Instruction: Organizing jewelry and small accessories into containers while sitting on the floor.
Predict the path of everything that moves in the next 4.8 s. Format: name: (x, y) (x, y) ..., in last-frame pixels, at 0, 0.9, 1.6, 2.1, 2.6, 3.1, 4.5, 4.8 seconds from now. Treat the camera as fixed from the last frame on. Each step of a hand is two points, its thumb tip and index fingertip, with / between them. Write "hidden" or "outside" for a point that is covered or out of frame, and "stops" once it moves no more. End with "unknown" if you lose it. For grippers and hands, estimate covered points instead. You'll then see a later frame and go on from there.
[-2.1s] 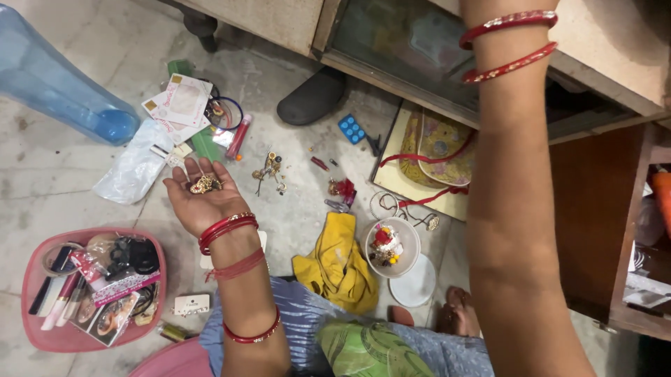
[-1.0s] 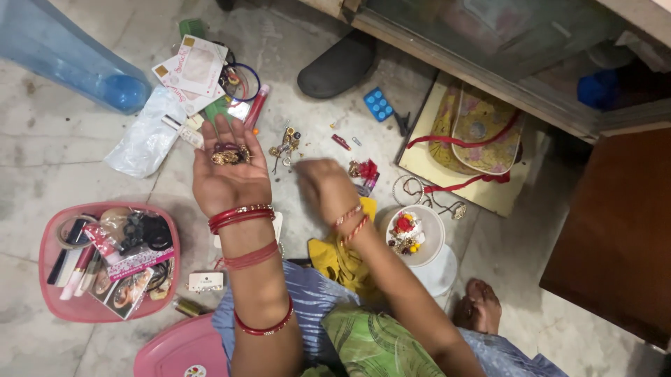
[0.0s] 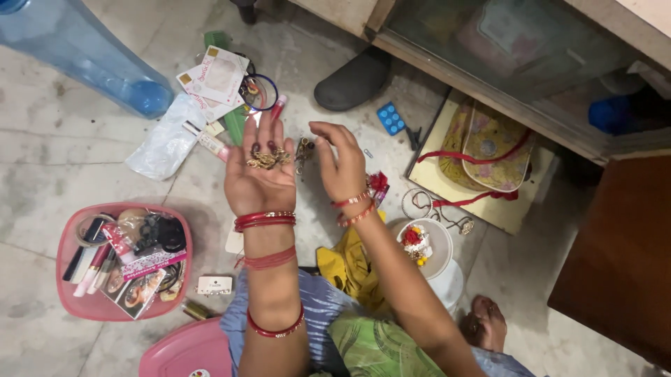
bunch of gold jewelry with dark red beads: (266, 158) (353, 166) (386, 177) (381, 176) (377, 173) (376, 174) (215, 166) (217, 167)
white card with hair clips: (234, 239) (234, 239) (234, 239) (234, 239) (234, 239) (234, 239) (234, 239) (276, 228)
left hand: (232, 145)/(251, 117) (333, 145)/(360, 129) (361, 151)/(384, 140) (373, 161)/(378, 142) (364, 159)/(377, 142) (357, 158)/(370, 141) (173, 149)/(181, 139) (175, 150)/(183, 142)
right hand: (316, 143)/(310, 129) (363, 171)/(368, 165) (391, 180)/(396, 169) (419, 174)/(413, 165) (410, 181)/(404, 168) (427, 190)/(403, 166) (300, 241)/(306, 223) (304, 223)/(303, 206)

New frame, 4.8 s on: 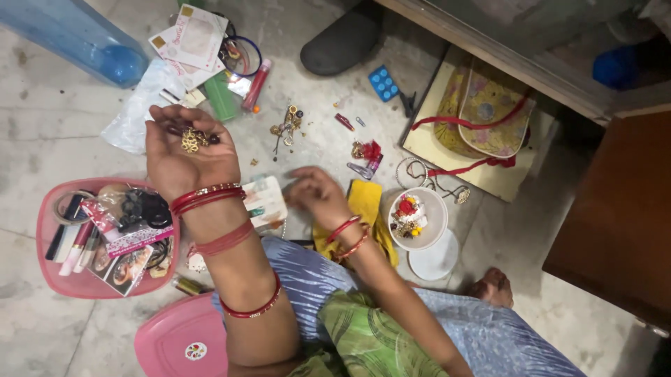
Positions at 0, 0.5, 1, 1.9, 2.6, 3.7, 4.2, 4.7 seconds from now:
bunch of gold jewelry with dark red beads: (194, 138) (192, 137) (187, 141) (204, 140) (202, 138) (280, 116) (412, 211) (418, 201)
white card with hair clips: (262, 202) (265, 182) (274, 170) (205, 226) stops
small round white container of trinkets: (416, 218) (416, 218) (416, 218) (416, 218) (416, 218) (417, 217) (422, 209) (444, 196)
left hand: (146, 120)/(154, 110) (145, 118)/(155, 108) (141, 116)/(153, 112) (177, 109)/(180, 95) (156, 126)/(172, 120) (248, 91)/(272, 87) (420, 175)/(431, 182) (362, 116)/(371, 111)
right hand: (292, 197)/(290, 179) (288, 203)/(279, 186) (307, 189)/(303, 179) (350, 170)/(347, 155) (348, 145)/(342, 124) (435, 211)/(442, 198) (438, 206)/(444, 193) (460, 203)/(465, 192)

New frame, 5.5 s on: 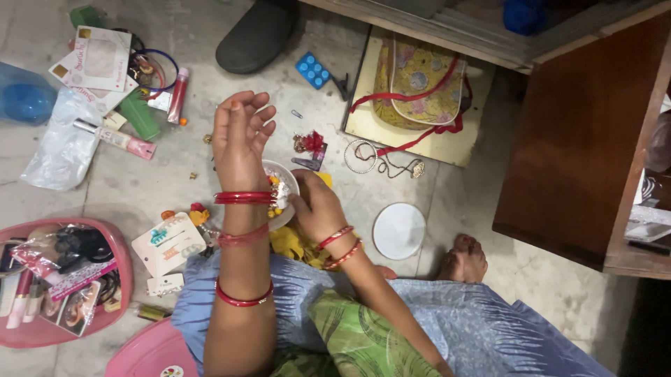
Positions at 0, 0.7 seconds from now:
right hand: (295, 194)/(297, 174) (402, 176)/(417, 157)

